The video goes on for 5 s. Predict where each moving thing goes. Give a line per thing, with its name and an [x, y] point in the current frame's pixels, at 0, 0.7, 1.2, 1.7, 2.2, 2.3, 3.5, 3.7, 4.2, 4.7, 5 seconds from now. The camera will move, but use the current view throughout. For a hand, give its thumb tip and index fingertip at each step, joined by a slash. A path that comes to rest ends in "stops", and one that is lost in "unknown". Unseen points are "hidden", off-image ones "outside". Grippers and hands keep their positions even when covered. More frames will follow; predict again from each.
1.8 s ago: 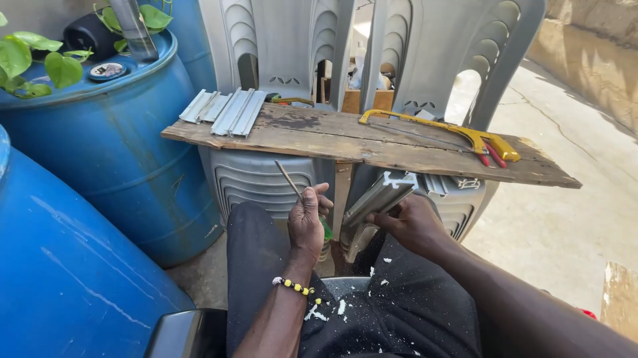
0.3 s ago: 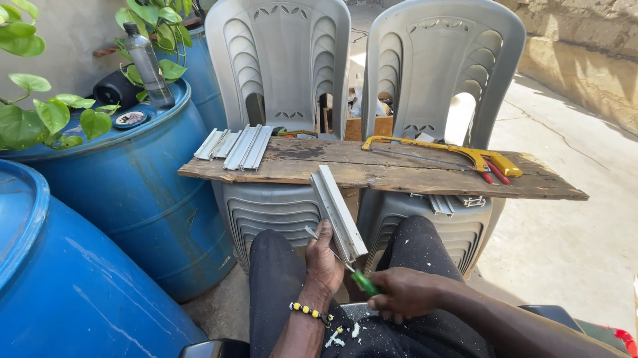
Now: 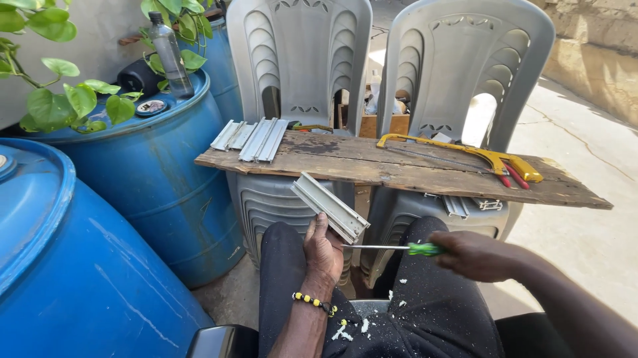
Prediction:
white aluminium profile piece: [330, 208] [369, 218] [393, 232] [366, 241] [322, 240] [322, 239] [321, 240] [321, 240] [325, 241] [328, 240] [339, 242]
green-handled screwdriver: [399, 248] [387, 223] [410, 205] [380, 225] [405, 232] [406, 240] [396, 275] [399, 271] [398, 275] [392, 277] [388, 269]
left hand: [322, 213]/[323, 209] [371, 222]/[364, 223] [370, 220]/[366, 219] [339, 218]/[370, 219] [288, 227]/[306, 222] [287, 227]/[306, 222] [282, 227]/[312, 225] [281, 227]/[315, 221] [284, 229]/[315, 226] [290, 225]/[321, 225] [300, 225]/[332, 223]
right hand: [440, 257]/[426, 249] [386, 248]/[393, 242] [414, 238]/[409, 249] [394, 243]/[386, 261] [422, 249]/[419, 251] [424, 258]/[420, 262] [415, 284]/[391, 278] [421, 279]/[395, 274] [419, 285]/[395, 278] [409, 284]/[394, 287] [403, 279]/[402, 282]

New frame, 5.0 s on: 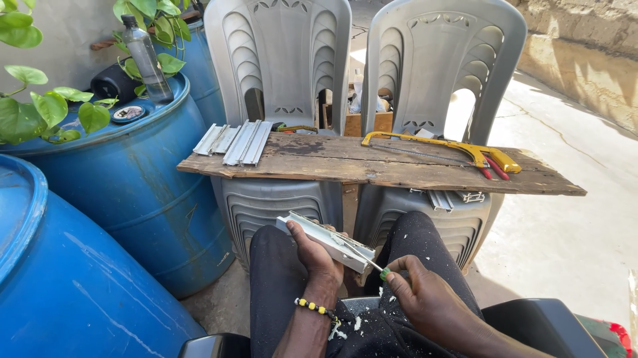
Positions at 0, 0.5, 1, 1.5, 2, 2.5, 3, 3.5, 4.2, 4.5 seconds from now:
white aluminium profile piece: [326, 242] [338, 240] [325, 239] [312, 239] [308, 240] [310, 238] [318, 238] [333, 239] [341, 241] [351, 247]
green-handled screwdriver: [375, 266] [377, 264] [385, 269] [408, 259] [392, 268] [396, 273] [390, 268] [371, 262] [407, 221] [404, 197]
left hand: [286, 227]/[318, 223] [294, 223]/[329, 217] [281, 226]/[320, 222] [267, 231]/[308, 223] [265, 233]/[302, 227] [265, 231]/[299, 221] [277, 231]/[308, 219] [296, 231]/[326, 221] [308, 217]/[336, 210] [345, 218]/[363, 209]
right hand: [389, 275]/[388, 278] [392, 276]/[392, 278] [402, 275]/[399, 284] [432, 268]/[424, 273] [415, 274]/[402, 280] [417, 282]/[410, 295] [408, 270]/[406, 283] [388, 266]/[380, 275] [420, 240]/[414, 244] [411, 226]/[416, 224]

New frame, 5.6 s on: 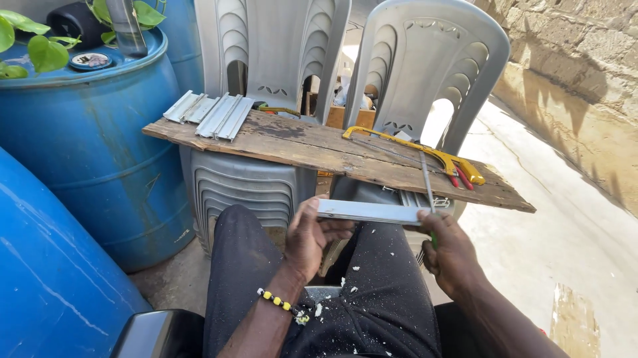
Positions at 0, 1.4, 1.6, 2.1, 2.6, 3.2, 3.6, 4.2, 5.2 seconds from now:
white aluminium profile piece: [371, 212] [287, 239] [285, 240] [286, 238] [292, 241] [292, 236] [289, 235] [312, 242] [288, 234]
green-handled screwdriver: [430, 194] [355, 287] [349, 287] [340, 280] [343, 281] [371, 282] [376, 275] [351, 271] [358, 270]
left hand: [312, 202]/[326, 198] [244, 199]/[268, 204] [242, 202]/[265, 209] [243, 203]/[263, 211] [247, 207]/[271, 216] [249, 203]/[261, 212] [240, 199]/[261, 210] [258, 207]/[282, 215] [238, 208]/[258, 203]
right hand: [421, 209]/[419, 216] [384, 294]/[364, 294] [373, 296]/[358, 298] [356, 293]/[344, 291] [350, 292]/[356, 290] [380, 291]/[386, 289] [386, 276]/[390, 277] [353, 273]/[367, 273] [376, 284]/[368, 272]

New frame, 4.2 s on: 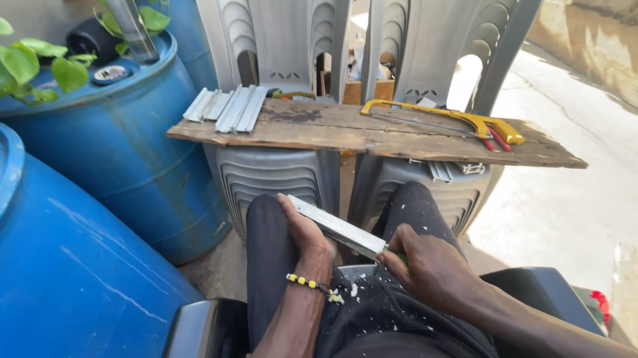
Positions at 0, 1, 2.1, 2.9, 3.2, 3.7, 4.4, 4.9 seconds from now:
white aluminium profile piece: [336, 228] [313, 222] [304, 222] [341, 224] [334, 225] [339, 216] [327, 233] [333, 235]
green-handled screwdriver: [379, 255] [385, 253] [365, 266] [360, 251] [361, 256] [372, 239] [364, 252] [352, 256]
left hand: [278, 199]/[303, 204] [260, 202]/[279, 194] [249, 207]/[269, 198] [291, 202]/[314, 194] [279, 200]/[301, 195] [284, 192]/[303, 180] [277, 189]/[302, 186] [271, 195]/[302, 191]
right hand: [381, 256]/[395, 255] [405, 266]/[396, 254] [387, 291]/[373, 265] [373, 276]/[367, 248] [377, 284]/[371, 256] [398, 267]/[381, 242] [388, 279]/[373, 247] [376, 287]/[355, 256]

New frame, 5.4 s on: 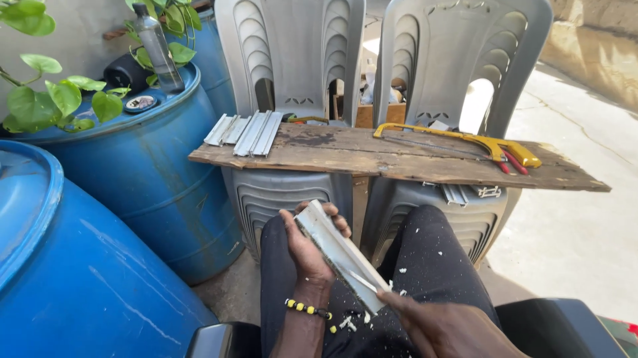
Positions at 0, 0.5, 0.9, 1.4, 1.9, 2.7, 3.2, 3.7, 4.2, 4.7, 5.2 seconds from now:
white aluminium profile piece: [342, 256] [345, 259] [348, 264] [352, 270] [341, 261] [322, 237] [318, 235] [327, 240] [318, 238] [323, 242] [318, 242]
green-handled screwdriver: [375, 289] [377, 286] [396, 303] [371, 254] [370, 272] [393, 286] [407, 294] [411, 273] [419, 257] [389, 272] [397, 277]
left hand: [281, 212]/[312, 207] [287, 209]/[320, 208] [298, 207]/[328, 210] [312, 210]/[343, 221] [290, 207]/[322, 213] [254, 207]/[294, 199] [246, 209]/[289, 195] [264, 209]/[297, 200] [247, 223]/[276, 200] [251, 220]/[286, 216] [241, 221]/[282, 211]
right hand: [406, 325]/[380, 294] [406, 311]/[379, 279] [422, 325]/[383, 311] [406, 288]/[381, 259] [404, 302]/[374, 277] [440, 299]/[434, 315] [423, 294]/[421, 293] [420, 280]/[415, 271] [435, 284]/[425, 258] [409, 299]/[395, 276] [409, 293]/[394, 274]

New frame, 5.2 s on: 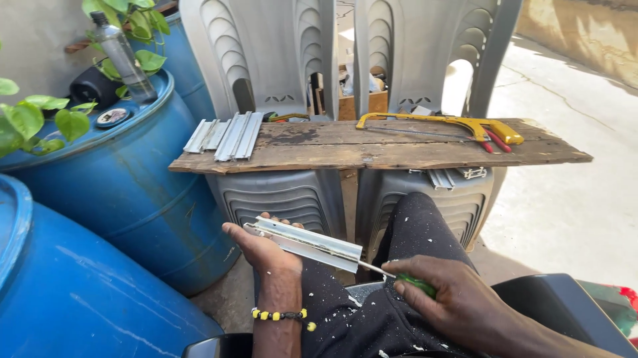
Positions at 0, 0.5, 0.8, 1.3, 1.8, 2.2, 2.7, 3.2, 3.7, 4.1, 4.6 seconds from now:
white aluminium profile piece: [304, 244] [335, 253] [331, 242] [300, 239] [313, 238] [330, 239] [338, 242] [351, 244] [306, 238] [330, 242] [318, 240]
green-handled screwdriver: [384, 272] [375, 248] [380, 247] [380, 265] [377, 265] [380, 266] [372, 258] [378, 255] [383, 276] [366, 250] [385, 274]
left hand: [223, 231]/[265, 216] [261, 213]/[302, 208] [296, 218]/[324, 218] [260, 236]/[268, 221] [271, 228]/[298, 212] [290, 226]/[306, 209] [305, 223]/[331, 216] [320, 220]/[344, 214] [255, 227]/[295, 196] [287, 219]/[323, 193] [275, 215]/[312, 191]
right hand: [396, 287]/[381, 269] [381, 266]/[386, 280] [388, 263]/[381, 254] [412, 298]/[389, 271] [403, 306]/[385, 267] [405, 313]/[387, 273] [388, 295]/[373, 259] [398, 295]/[383, 249] [419, 295]/[390, 278] [394, 273]/[367, 253] [425, 282]/[388, 279]

